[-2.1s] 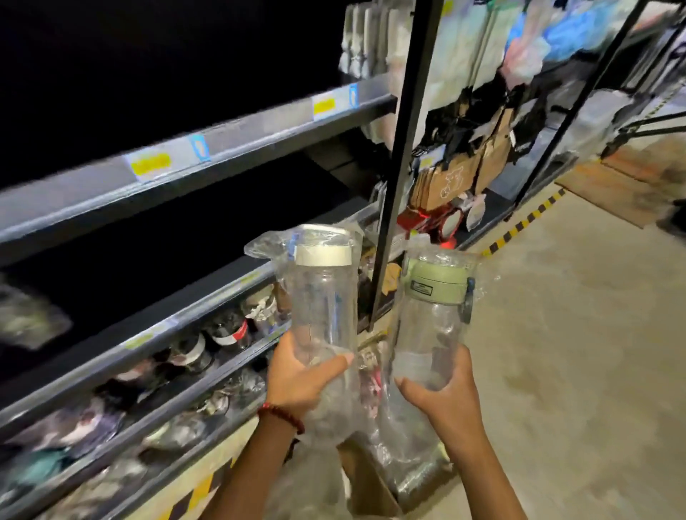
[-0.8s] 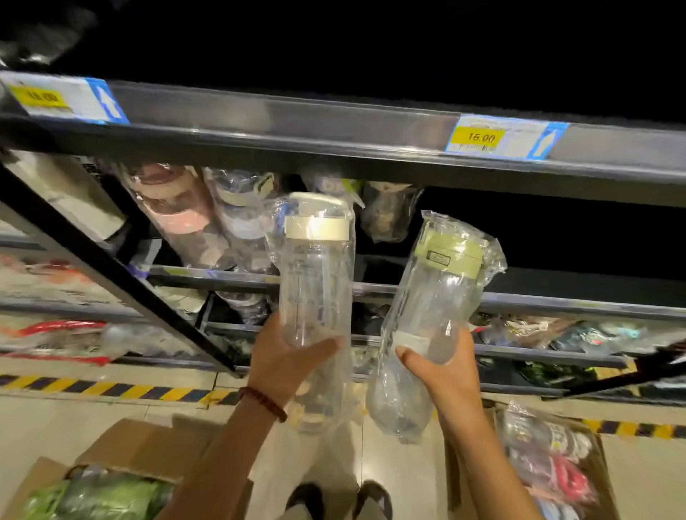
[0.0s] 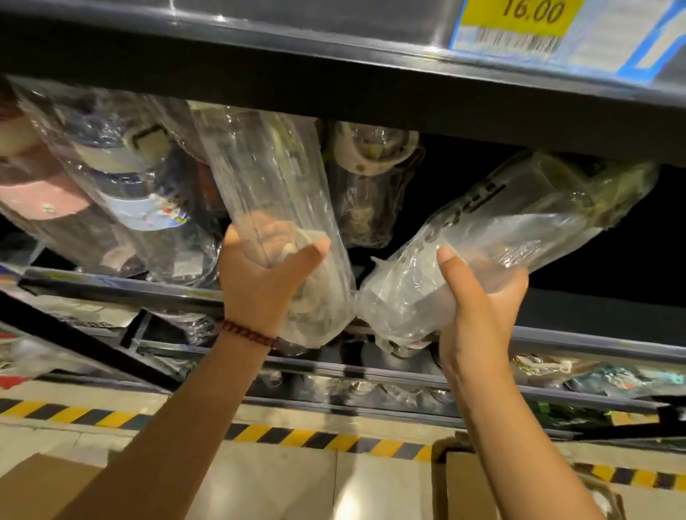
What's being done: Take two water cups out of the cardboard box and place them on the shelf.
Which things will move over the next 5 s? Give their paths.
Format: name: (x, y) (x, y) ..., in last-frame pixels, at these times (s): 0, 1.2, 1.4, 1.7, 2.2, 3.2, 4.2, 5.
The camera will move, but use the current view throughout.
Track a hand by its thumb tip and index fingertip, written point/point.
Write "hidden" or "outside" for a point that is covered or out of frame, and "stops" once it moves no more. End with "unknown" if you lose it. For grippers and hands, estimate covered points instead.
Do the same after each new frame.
clear bottle with cream lid: (277, 214) (271, 193) (258, 193) (244, 193) (241, 194) (228, 213) hidden hidden
clear bottle with olive green lid: (493, 241) (381, 212) (363, 207) (348, 206) (344, 205) (330, 221) hidden hidden
left hand: (324, 237)/(289, 227) (311, 254)/(271, 222) (300, 250)/(253, 225) (303, 257)/(249, 217) (298, 258)/(248, 223) outside outside outside
right hand: (443, 252)/(488, 235) (334, 265)/(389, 226) (322, 262)/(376, 218) (309, 259)/(365, 216) (315, 260)/(357, 232) outside outside outside

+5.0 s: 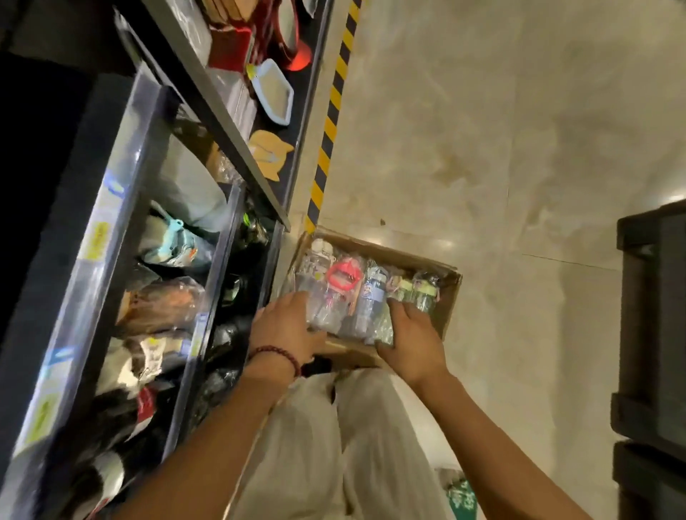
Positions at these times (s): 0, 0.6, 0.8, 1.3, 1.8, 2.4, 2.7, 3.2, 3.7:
white-lidded bottle with cartoon band: (312, 270) (312, 270) (313, 271) (314, 274) (316, 272) (327, 290) (326, 291) (291, 260) (245, 363)
clear bottle with pink lid and handle: (337, 293) (338, 290) (339, 292) (341, 292) (345, 292) (359, 300) (364, 300) (394, 253) (422, 322)
left hand: (327, 326)/(311, 291) (316, 288)/(294, 271) (318, 286)/(296, 270) (317, 294)/(299, 277) (326, 281)/(302, 266) (339, 294)/(315, 279) (343, 291)/(324, 278) (306, 266)/(281, 235) (300, 403)/(223, 367)
right hand: (377, 337)/(388, 296) (326, 296)/(344, 288) (324, 290)/(344, 286) (326, 293)/(342, 283) (332, 292)/(348, 281) (346, 301)/(356, 287) (350, 300)/(367, 284) (367, 267)/(401, 222) (410, 392)/(414, 254)

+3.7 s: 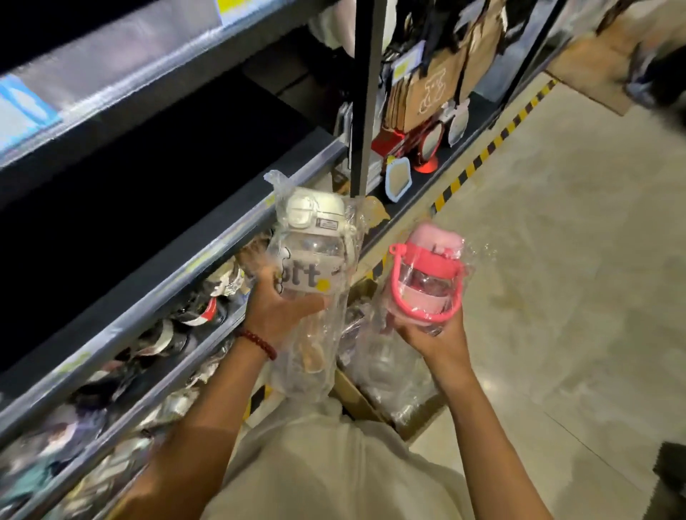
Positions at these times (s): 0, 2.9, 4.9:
white-lidded bottle with cartoon band: (308, 287) (6, 285) hidden
clear bottle with pink lid and handle: (413, 311) (87, 233) (65, 215)
left hand: (330, 308)/(308, 270) (18, 307)/(8, 308) unknown
right hand: (388, 325)/(427, 275) (59, 277)/(57, 267) (87, 281)/(93, 242)

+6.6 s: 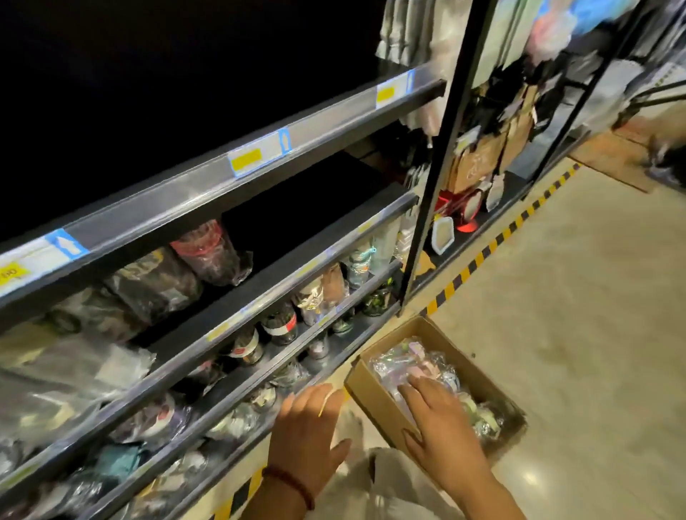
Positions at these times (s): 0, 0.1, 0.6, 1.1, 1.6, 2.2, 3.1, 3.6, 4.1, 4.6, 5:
green bottle with pink lettering: (463, 407) (463, 407) (463, 407) (463, 407) (463, 407) (460, 413) (447, 417) (469, 362) (504, 283) (486, 215) (436, 249)
green bottle with pink lettering: (486, 423) (486, 423) (486, 423) (486, 423) (486, 423) (476, 438) (474, 432) (501, 394) (569, 326) (563, 268) (537, 279)
left hand: (353, 473)/(343, 410) (352, 479)/(348, 418) (410, 495)/(417, 439) (478, 393)/(479, 360) (449, 397)/(446, 377) (458, 430)/(453, 409) (459, 421)/(440, 402) (481, 373)/(468, 351) (525, 296)/(508, 269) (515, 226)/(482, 194) (466, 253)/(411, 225)
right hand: (404, 457)/(398, 402) (407, 481)/(406, 422) outside/(478, 488) (513, 453)/(522, 426) (476, 424)/(483, 410) (456, 433)/(478, 447) (463, 427)/(476, 432) (488, 390)/(513, 394) (540, 318)/(594, 321) (533, 264)/(587, 250) (511, 293)/(547, 256)

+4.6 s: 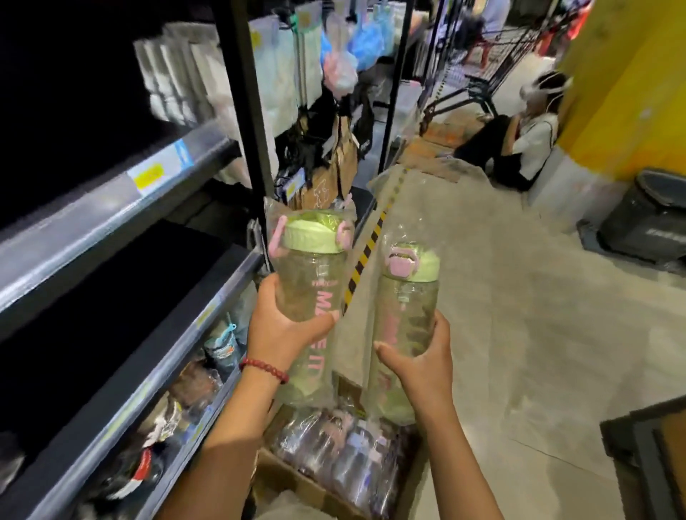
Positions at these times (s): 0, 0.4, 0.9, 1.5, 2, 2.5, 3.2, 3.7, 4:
green bottle with pink lettering: (309, 306) (256, 375) outside outside outside outside outside outside outside
green bottle with pink lettering: (402, 332) (382, 359) (266, 458) outside outside (10, 497) (8, 417) (15, 401) (31, 392)
left hand: (339, 316)/(300, 276) (295, 369)/(219, 352) outside outside outside outside outside outside outside
right hand: (372, 346)/(417, 305) (359, 395)/(384, 327) (255, 518)/(261, 417) outside outside outside/(4, 478) outside/(8, 413) outside/(16, 412) outside/(40, 390)

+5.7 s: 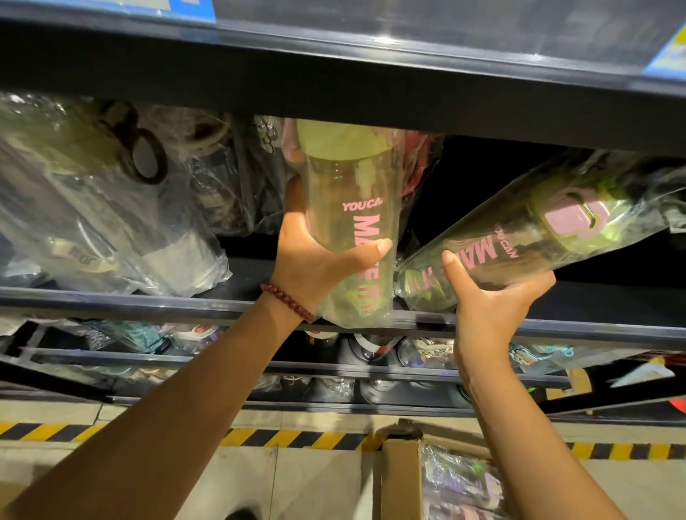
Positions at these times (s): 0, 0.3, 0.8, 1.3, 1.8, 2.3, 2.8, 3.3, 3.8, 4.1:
green bottle with pink lettering: (352, 220) (332, 221) (306, 215) (285, 209) (276, 213) (278, 214) (280, 216) (270, 225) (245, 227) (245, 227)
green bottle with pink lettering: (512, 241) (506, 241) (479, 237) (460, 230) (385, 220) (382, 219) (381, 223) (386, 230) (383, 239) (383, 239)
left hand: (391, 248)/(351, 203) (378, 244)/(317, 203) unknown
right hand: (447, 252)/(521, 248) (444, 255)/(518, 249) (411, 258)/(494, 239) (393, 262)/(490, 238) (339, 257)/(406, 227) (343, 262)/(407, 232) (335, 273)/(404, 228) (354, 279)/(418, 226) outside/(479, 476) outside

